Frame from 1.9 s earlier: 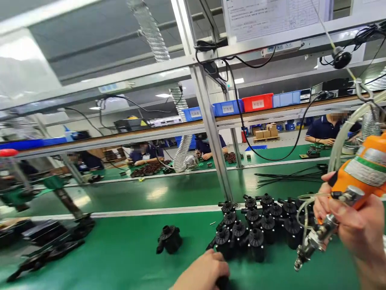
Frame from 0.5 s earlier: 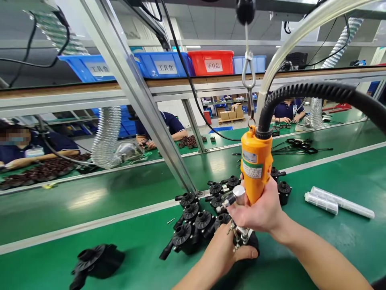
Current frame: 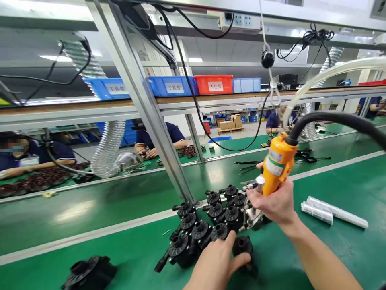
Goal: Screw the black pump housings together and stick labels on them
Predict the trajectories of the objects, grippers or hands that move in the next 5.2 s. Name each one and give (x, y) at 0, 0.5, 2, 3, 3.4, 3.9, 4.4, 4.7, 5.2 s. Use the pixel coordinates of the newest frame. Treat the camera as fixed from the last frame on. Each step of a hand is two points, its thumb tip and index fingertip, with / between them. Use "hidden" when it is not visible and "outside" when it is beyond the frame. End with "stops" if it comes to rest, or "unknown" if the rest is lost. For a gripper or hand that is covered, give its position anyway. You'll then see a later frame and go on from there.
orange electric screwdriver: (276, 168) (299, 162) (263, 170) (281, 168) (259, 172) (299, 164) (319, 160) (320, 158) (312, 157)
black pump housing: (243, 253) (248, 252) (251, 257) (249, 248) (249, 251) (261, 262) (261, 262) (263, 262) (258, 242)
left hand: (246, 256)/(239, 237) (252, 254)/(252, 238) (253, 257)/(248, 254) (252, 253)/(254, 240) (254, 254)/(257, 236) (249, 287)/(249, 234) (254, 275)/(257, 235) (267, 289)/(265, 236) (257, 244)/(262, 230)
right hand: (248, 190)/(259, 172) (265, 191)/(275, 168) (237, 197)/(250, 180) (248, 194)/(259, 175) (234, 201)/(246, 183) (267, 188)/(276, 171) (280, 185)/(290, 166) (279, 183)/(289, 165) (275, 180)/(285, 164)

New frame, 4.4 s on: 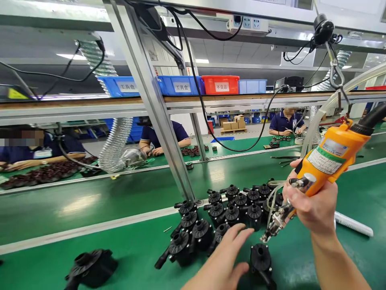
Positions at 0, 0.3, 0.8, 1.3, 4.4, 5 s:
orange electric screwdriver: (323, 164) (324, 162) (315, 160) (316, 160) (308, 169) (299, 166)
black pump housing: (261, 264) (262, 266) (258, 245) (262, 246) (183, 276) (183, 276)
black pump housing: (92, 268) (92, 268) (92, 268) (92, 268) (244, 271) (247, 247)
left hand: (254, 279)/(257, 238) outside/(265, 239) (257, 247)/(262, 233) (265, 264)/(262, 231) (254, 278)/(250, 257) (255, 244)/(251, 234)
right hand: (282, 187)/(293, 169) (281, 185)/(292, 167) (278, 182)/(288, 166) (279, 183)/(290, 167) (275, 197)/(282, 179) (267, 190)/(274, 174)

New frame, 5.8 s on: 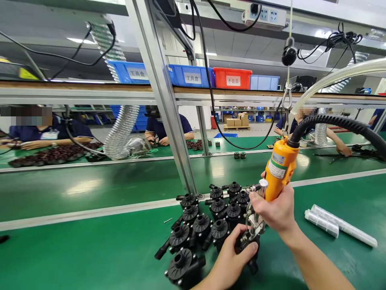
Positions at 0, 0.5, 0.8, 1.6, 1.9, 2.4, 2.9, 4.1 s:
orange electric screwdriver: (278, 171) (322, 169) (313, 169) (279, 173) (301, 171) (310, 168) (279, 169) (312, 167)
black pump housing: (248, 246) (250, 260) (246, 246) (249, 248) (244, 255) (248, 248) stops
left hand: (255, 244)/(252, 234) (256, 273)/(250, 246) (254, 251)/(247, 232) (255, 251)/(247, 234) (252, 268)/(241, 246) (251, 249)/(246, 219) (253, 251)/(247, 222) (259, 258)/(250, 235)
right hand: (249, 194)/(261, 179) (283, 186)/(295, 172) (276, 188)/(286, 171) (250, 196)/(263, 182) (269, 186)/(282, 172) (273, 189)/(284, 172) (249, 197)/(263, 182) (276, 188)/(287, 171)

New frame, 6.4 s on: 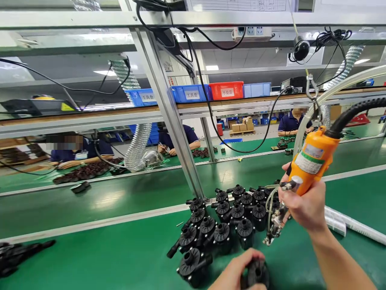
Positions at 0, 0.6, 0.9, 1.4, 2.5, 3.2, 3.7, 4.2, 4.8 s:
orange electric screwdriver: (309, 164) (301, 167) (281, 172) (300, 169) (329, 156) (300, 163) (338, 156) (334, 155) (318, 157)
black pump housing: (256, 275) (260, 255) (259, 255) (267, 264) (282, 230) (281, 229) (278, 232) (284, 229) (283, 228)
left hand: (268, 285)/(266, 258) (266, 262)/(261, 247) (265, 261)/(260, 246) (275, 270)/(262, 250) (287, 235)/(277, 223) (288, 235)/(279, 223) (285, 242)/(273, 230) (287, 239)/(275, 215) (289, 238)/(277, 216)
right hand: (277, 189)/(286, 171) (269, 194)/(278, 174) (258, 199)/(265, 184) (268, 193)/(277, 176) (298, 174)/(305, 161) (277, 185)/(285, 173) (304, 172)/(314, 161) (306, 175)/(311, 161) (291, 178)/(299, 166)

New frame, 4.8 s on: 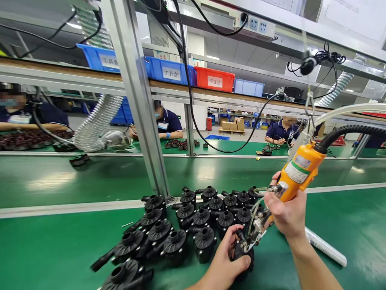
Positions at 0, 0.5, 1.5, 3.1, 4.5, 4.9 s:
orange electric screwdriver: (296, 174) (280, 175) (313, 173) (326, 149) (324, 165) (324, 165)
black pump housing: (242, 255) (243, 256) (239, 255) hidden (240, 258) (246, 270)
right hand: (264, 193)/(275, 180) (252, 194)/(263, 181) (281, 191)/(289, 177) (287, 156)/(298, 152) (337, 171)/(350, 169) (342, 173)/(355, 170)

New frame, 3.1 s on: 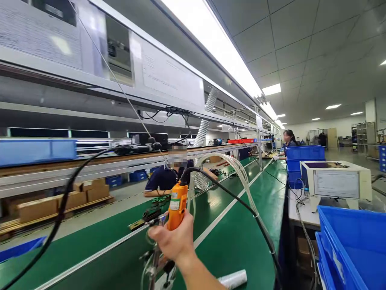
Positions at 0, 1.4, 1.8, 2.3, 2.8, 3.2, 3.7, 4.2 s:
orange electric screwdriver: (177, 208) (179, 227) stops
right hand: (148, 234)/(168, 216) (212, 210)/(220, 201) (213, 211)/(220, 202) (209, 218)/(214, 209) outside outside outside outside

